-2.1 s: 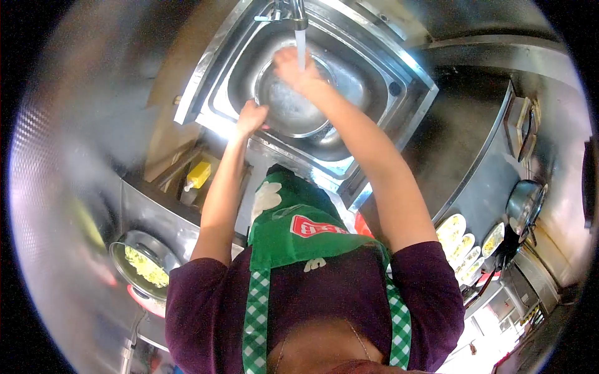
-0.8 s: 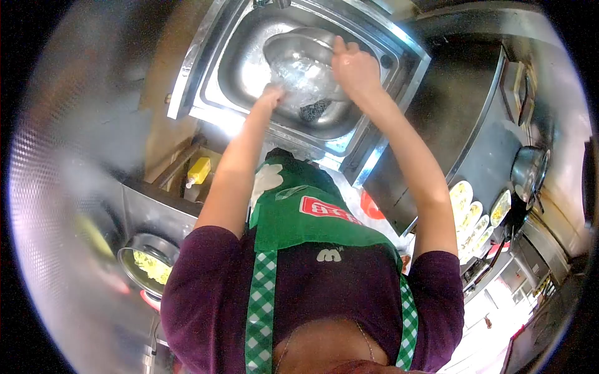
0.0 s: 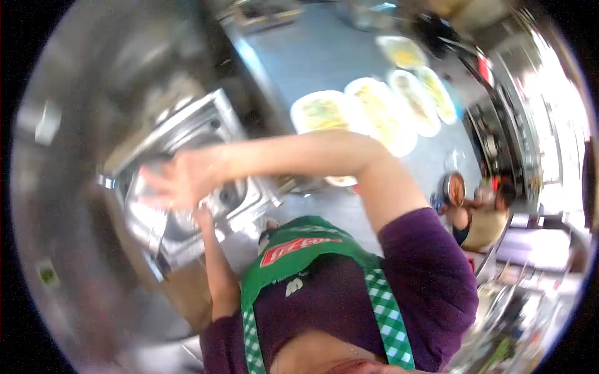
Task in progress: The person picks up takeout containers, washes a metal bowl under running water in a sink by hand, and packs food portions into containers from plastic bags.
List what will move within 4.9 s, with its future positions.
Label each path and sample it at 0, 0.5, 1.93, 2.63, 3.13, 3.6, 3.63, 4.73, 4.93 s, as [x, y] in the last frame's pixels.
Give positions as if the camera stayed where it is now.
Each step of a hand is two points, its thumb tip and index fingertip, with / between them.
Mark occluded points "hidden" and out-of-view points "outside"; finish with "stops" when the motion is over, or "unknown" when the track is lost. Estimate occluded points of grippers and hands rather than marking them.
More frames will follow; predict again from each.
stainless steel bowl: [168, 204] [544, 277] [424, 311] [426, 293] [430, 289] hidden hidden [456, 285] [456, 285]
left hand: [202, 203]/[196, 202] [244, 224]/[241, 226] [435, 231]/[430, 231] [427, 224]/[423, 221] [430, 239]/[425, 237] [437, 241]/[435, 238] [438, 241]/[436, 238] [453, 182]/[450, 183] [457, 193]/[454, 193]
right hand: [169, 194]/[146, 201] [419, 252]/[426, 258] [405, 315]/[400, 314] [408, 292]/[408, 292] [418, 292]/[417, 290] [423, 291]/[421, 291] [426, 292]/[423, 292] [465, 239]/[462, 239] [447, 264]/[446, 265]

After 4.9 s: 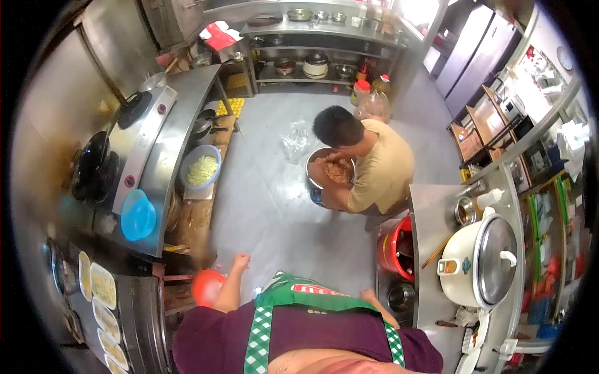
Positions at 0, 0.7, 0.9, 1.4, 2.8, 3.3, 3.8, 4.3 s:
left hand: [249, 256]/[249, 258] [222, 252]/[224, 255] [220, 199]/[222, 203] [235, 117]/[234, 116] outside outside outside outside
right hand: [358, 295]/[361, 293] [308, 223]/[308, 226] [295, 212]/[296, 213] [281, 143]/[282, 146] [303, 56]/[303, 58] [300, 60]/[299, 62] [292, 46]/[291, 48] [285, 46]/[284, 48]

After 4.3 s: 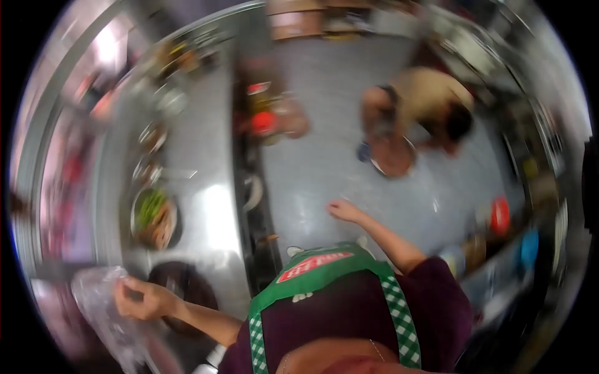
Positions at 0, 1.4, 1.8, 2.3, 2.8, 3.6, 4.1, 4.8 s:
clear plastic bag: [110, 313] [537, 207] [534, 198] [536, 175] [535, 152] [539, 104] [537, 97] [521, 75]
white tray for egg and greens rice rolls: [559, 234] [559, 234] [559, 234] [559, 234] [560, 229] [546, 126] [537, 95] [521, 71]
left hand: [125, 282]/[120, 283] [518, 196]/[519, 186] [529, 185]/[526, 187] [544, 164]/[542, 164] [542, 142]/[541, 142] [547, 106]/[545, 106] [541, 92]/[541, 91] [521, 68]/[518, 66]
right hand: [330, 210]/[331, 213] [549, 199]/[547, 199] [555, 203]/[554, 202] [559, 223]/[557, 222] [561, 221]/[560, 225] [554, 137]/[552, 135] [539, 94]/[538, 96] [516, 66]/[515, 66]

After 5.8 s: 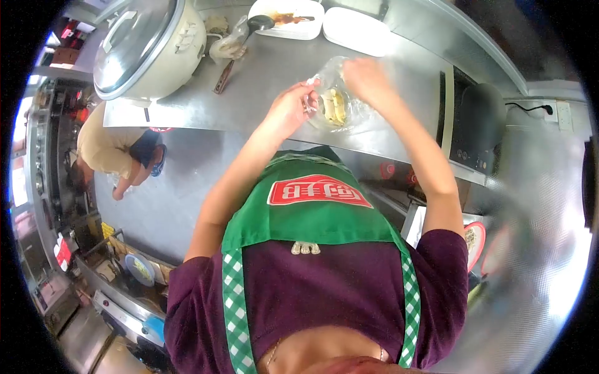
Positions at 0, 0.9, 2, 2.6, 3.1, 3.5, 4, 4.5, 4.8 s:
clear plastic bag: [339, 101] [346, 99] [280, 100] [262, 109] stops
white tray for egg and greens rice rolls: [344, 86] [358, 80] [394, 103] [393, 101] [398, 99] stops
left hand: [311, 87]/[318, 86] [337, 88]/[341, 88] [244, 67]/[244, 58] [192, 137]/[175, 134] [185, 306]/[185, 300] [244, 365]/[241, 362] outside outside outside
right hand: [353, 76]/[354, 76] [376, 77]/[372, 71] [423, 119]/[419, 117] [413, 102]/[420, 101] [186, 176]/[179, 158] [136, 298]/[131, 289] [137, 305]/[135, 303] [160, 322]/[158, 319] [170, 326]/[166, 324]

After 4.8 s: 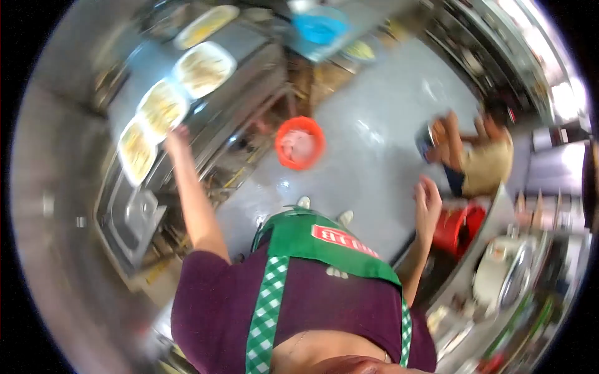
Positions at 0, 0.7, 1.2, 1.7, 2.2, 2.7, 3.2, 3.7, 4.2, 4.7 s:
clear plastic bag: [438, 330] [438, 330] [438, 330] [438, 330] [438, 330] [438, 330] [435, 342] [435, 343] [432, 346] [427, 339]
white tray for yellow egg rice rolls: [163, 108] [181, 83] [367, 134] [448, 227] [445, 329] [439, 368] [453, 353] [450, 352] [446, 358] [444, 357]
left hand: [168, 125]/[171, 123] [184, 119]/[190, 120] [326, 151]/[327, 156] [414, 224]/[409, 229] [419, 319]/[411, 316] [462, 331]/[468, 322] [466, 345]/[468, 345] [462, 351]/[464, 349] [455, 356]/[456, 355] [444, 352]/[444, 353]
right hand: [421, 189]/[422, 179] [419, 209]/[420, 202] [416, 209]/[413, 199] [413, 258]/[421, 244] [417, 343]/[424, 336] outside [452, 359]/[451, 356] [447, 353]/[446, 352] stops

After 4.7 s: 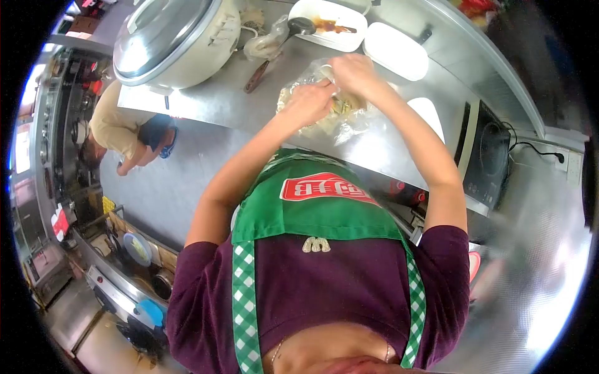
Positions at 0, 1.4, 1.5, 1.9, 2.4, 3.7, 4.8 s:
clear plastic bag: [329, 108] [321, 105] [323, 104] [309, 104] stops
white tray for yellow egg rice rolls: [342, 89] [358, 89] [378, 88] [456, 120] [427, 132] hidden [415, 145]
white tray for mixed-filling rice rolls: outside outside outside outside outside outside [196, 310]
left hand: [326, 100]/[332, 93] [311, 103]/[316, 91] [308, 100]/[311, 88] [282, 100]/[275, 84] [268, 123]/[261, 114] [261, 373]/[259, 369] [214, 324]/[216, 317]
right hand: [340, 73]/[338, 70] [377, 72]/[367, 63] [403, 69]/[393, 55] [472, 145]/[475, 138] [447, 153]/[446, 150] [169, 275]/[164, 269] [214, 299]/[206, 290]

